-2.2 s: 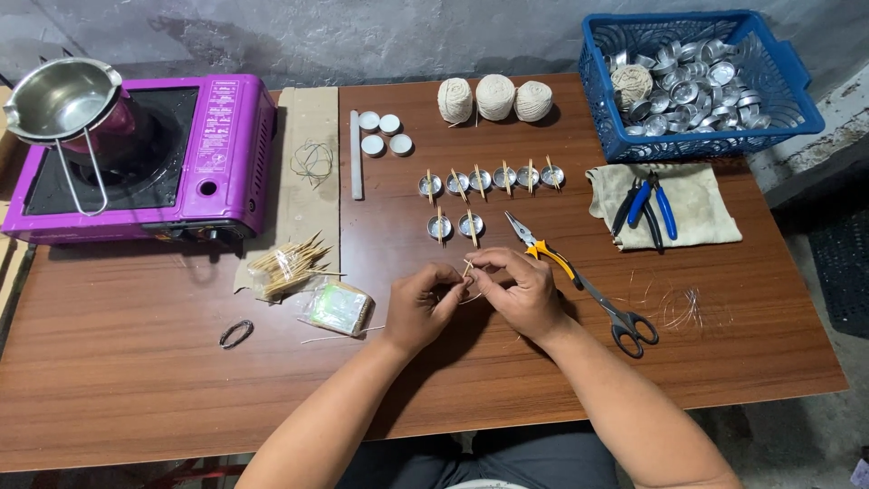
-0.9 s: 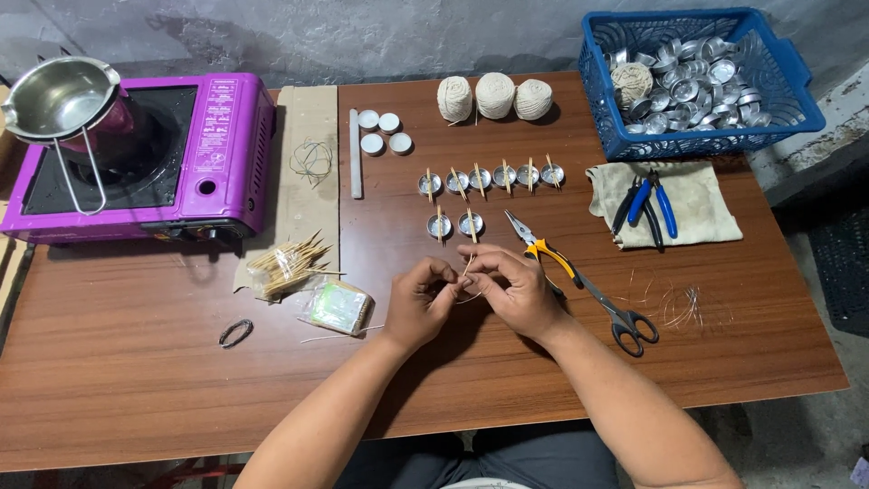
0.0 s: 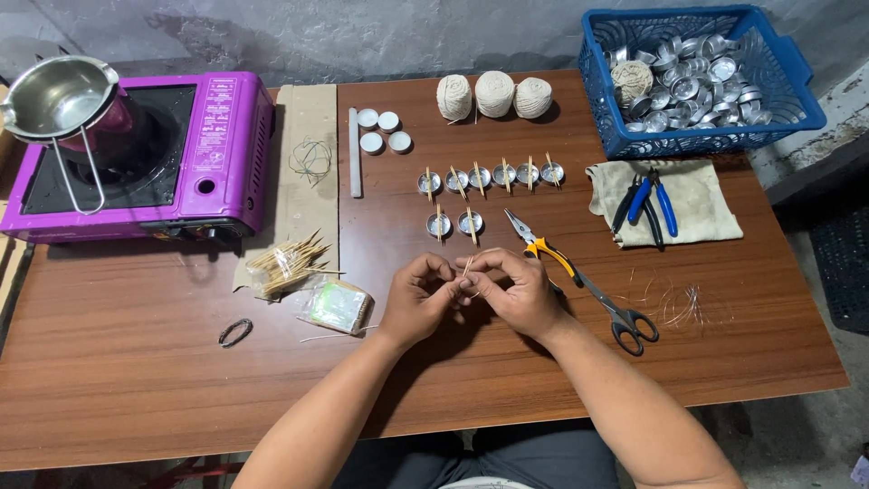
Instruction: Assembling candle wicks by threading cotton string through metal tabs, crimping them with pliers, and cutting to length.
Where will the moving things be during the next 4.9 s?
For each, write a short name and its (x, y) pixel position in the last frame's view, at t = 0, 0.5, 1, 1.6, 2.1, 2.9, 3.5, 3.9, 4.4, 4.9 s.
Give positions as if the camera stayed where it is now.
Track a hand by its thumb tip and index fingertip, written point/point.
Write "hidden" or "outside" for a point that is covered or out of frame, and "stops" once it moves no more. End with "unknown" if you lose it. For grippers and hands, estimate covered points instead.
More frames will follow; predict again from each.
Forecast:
left hand: (467, 280)/(453, 279) (467, 278)/(454, 274) (470, 280)/(465, 251) (463, 277)/(464, 248) (462, 276)/(462, 245) (464, 273)/(465, 261) (463, 272)/(463, 263) (462, 271)/(462, 264) (462, 273)/(462, 267) (466, 278)/(455, 268)
right hand: (466, 273)/(468, 273) (476, 266)/(469, 253) (477, 261)/(464, 262) (464, 274)/(468, 264) (466, 269)/(468, 262) (466, 270)/(464, 267) (464, 271)/(466, 265) (468, 264)/(465, 265) (468, 268)/(467, 272) (469, 268)/(457, 266)

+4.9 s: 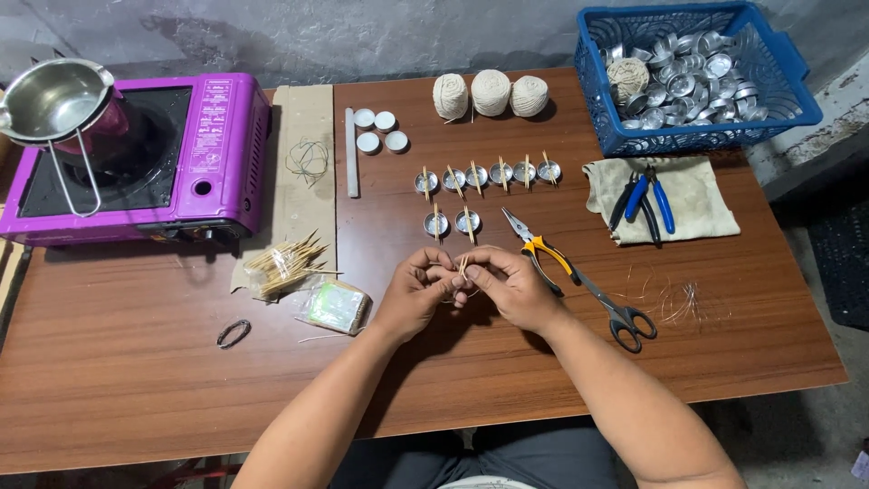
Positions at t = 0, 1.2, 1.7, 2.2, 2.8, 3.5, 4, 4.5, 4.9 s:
pair of wooden toothpicks: (463, 268) (467, 275) (468, 274) (464, 276) (464, 262) (464, 263) (436, 248) (443, 249) (446, 252)
length of white wick string: (364, 327) (325, 336) (326, 335) (325, 336) (475, 291) (471, 294) (446, 301) stops
left hand: (464, 276)/(453, 266) (468, 283)/(462, 276) (465, 279)/(466, 276) (465, 276)/(465, 275) (460, 274)/(465, 273) (459, 275)/(466, 274) (436, 258)/(440, 257) (442, 260)/(447, 257) (446, 263)/(451, 262)
right hand: (467, 267)/(455, 264) (467, 276)/(466, 279) (472, 275)/(466, 278) (462, 267)/(459, 272) (479, 252)/(467, 244) (466, 264)/(466, 250) (491, 282)/(486, 276) (509, 265)/(493, 260) (516, 325)/(509, 325)

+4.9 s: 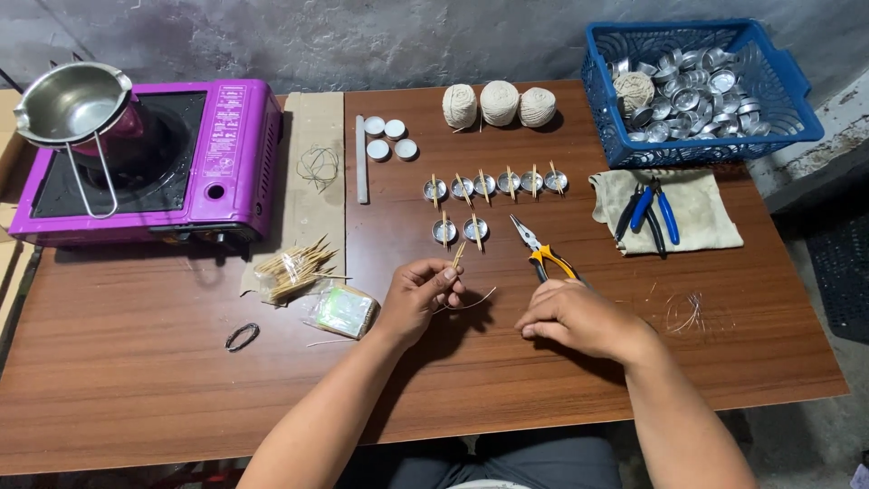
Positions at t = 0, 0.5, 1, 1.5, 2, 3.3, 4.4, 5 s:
pair of wooden toothpicks: (456, 258) (466, 262) (477, 270) (480, 273) (480, 272) (482, 276) (486, 283) (481, 277)
length of white wick string: (454, 308) (459, 307) (386, 329) (386, 330) (384, 331) (379, 332) (391, 328) (387, 330)
coil of thin copper wire: (686, 314) (654, 287) stops
left hand: (457, 269)/(461, 268) (464, 271)/(467, 270) (475, 282)/(478, 280) (478, 284)/(482, 282) (476, 283)/(480, 287) (478, 285)/(484, 288) (482, 286)/(487, 292) (475, 281)/(481, 290)
right hand: (525, 332)/(517, 332) (477, 273)/(484, 258) (479, 274)/(480, 272) (475, 279)/(478, 278) (478, 281)/(482, 275) (484, 280)/(481, 281) (481, 279)/(478, 283) (502, 275)/(483, 255)

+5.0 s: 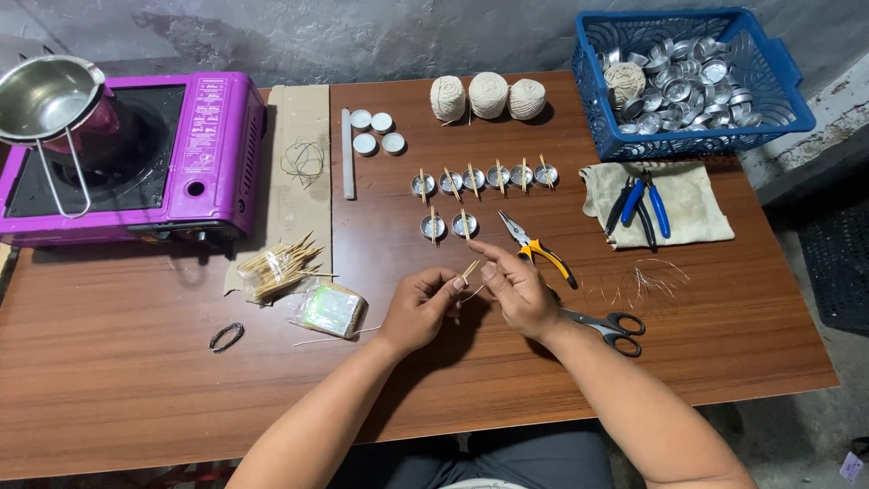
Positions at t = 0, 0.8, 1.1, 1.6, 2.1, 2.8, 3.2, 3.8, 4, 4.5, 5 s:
length of white wick string: (372, 329) (366, 330) (364, 331) (364, 331) (360, 331) (359, 331) (361, 330) (450, 305) (449, 304) (374, 327) (371, 329)
coil of thin copper wire: (645, 281) (645, 284) (644, 283) (644, 283) (642, 283) (641, 283) (640, 283) (639, 285) (640, 286) (647, 324) (658, 354)
left hand: (461, 277)/(468, 286) (467, 285)/(469, 297) (466, 284)/(468, 294) (466, 284)/(468, 295) (471, 291)/(470, 303) (469, 289)/(468, 301) (470, 289)/(473, 297) (454, 275)/(449, 266) (455, 276)/(450, 267) (469, 293)/(475, 292) (476, 301)/(466, 282)
right hand: (489, 271)/(469, 251) (474, 283)/(463, 279) (481, 278)/(465, 277) (475, 282)/(466, 281) (472, 282)/(471, 290) (471, 282)/(468, 284) (477, 283)/(475, 287) (465, 285)/(462, 284) (465, 286)/(465, 289) (477, 274)/(489, 289) (484, 264)/(486, 275)

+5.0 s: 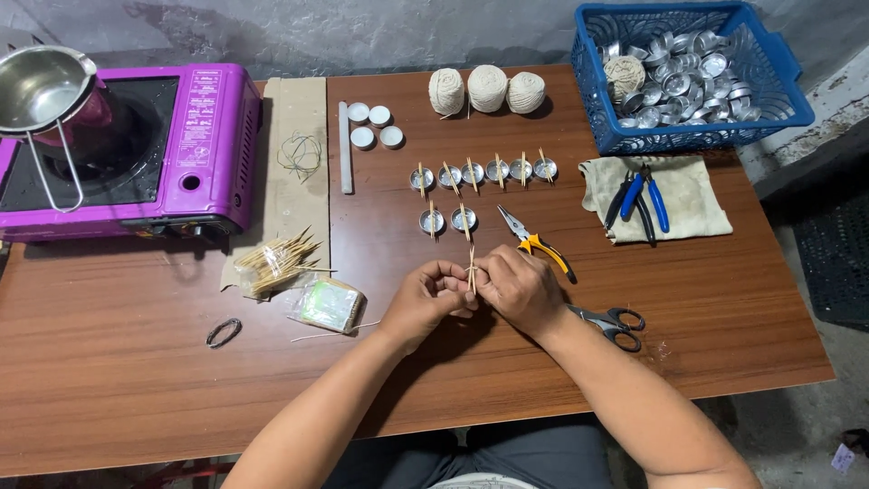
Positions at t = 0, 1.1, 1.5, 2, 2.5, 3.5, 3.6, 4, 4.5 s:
coil of thin copper wire: (657, 349) (654, 352) (653, 352) (653, 351) (651, 332) (658, 346) stops
left hand: (475, 297)/(465, 277) (472, 280)/(482, 272) (473, 283)/(480, 279) (467, 282)/(475, 289) (457, 273)/(456, 274) (475, 293)/(471, 283) (474, 291)/(472, 286) (464, 284)/(467, 278) (474, 285)/(473, 281)
right hand: (483, 259)/(485, 270) (482, 261)/(485, 271) (481, 265)/(483, 277) (477, 268)/(481, 274) (474, 281)/(474, 286) (472, 266)/(480, 274) (470, 267)/(481, 272) (476, 269)/(481, 274) (480, 274)/(485, 278)

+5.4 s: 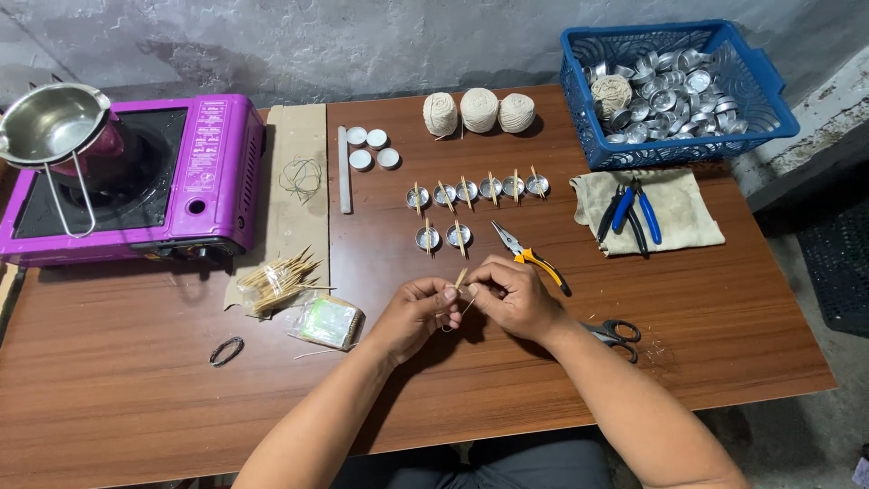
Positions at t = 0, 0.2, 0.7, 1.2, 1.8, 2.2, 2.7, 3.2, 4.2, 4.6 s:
black-handled scissors: (604, 333) (604, 333) (604, 333) (604, 333) (630, 341) (656, 355) (650, 360) (515, 382) (490, 365) (489, 360)
coil of thin copper wire: (650, 349) (651, 349) (662, 330) (633, 276) stops
right hand: (469, 283)/(466, 287) (469, 282)/(467, 285) (538, 252)/(532, 240) (549, 374)/(533, 356) (667, 363)/(628, 325) (690, 386)/(660, 348) (673, 389)/(658, 356) (506, 419)/(481, 376) (475, 388)/(464, 370) (474, 385)/(465, 368)

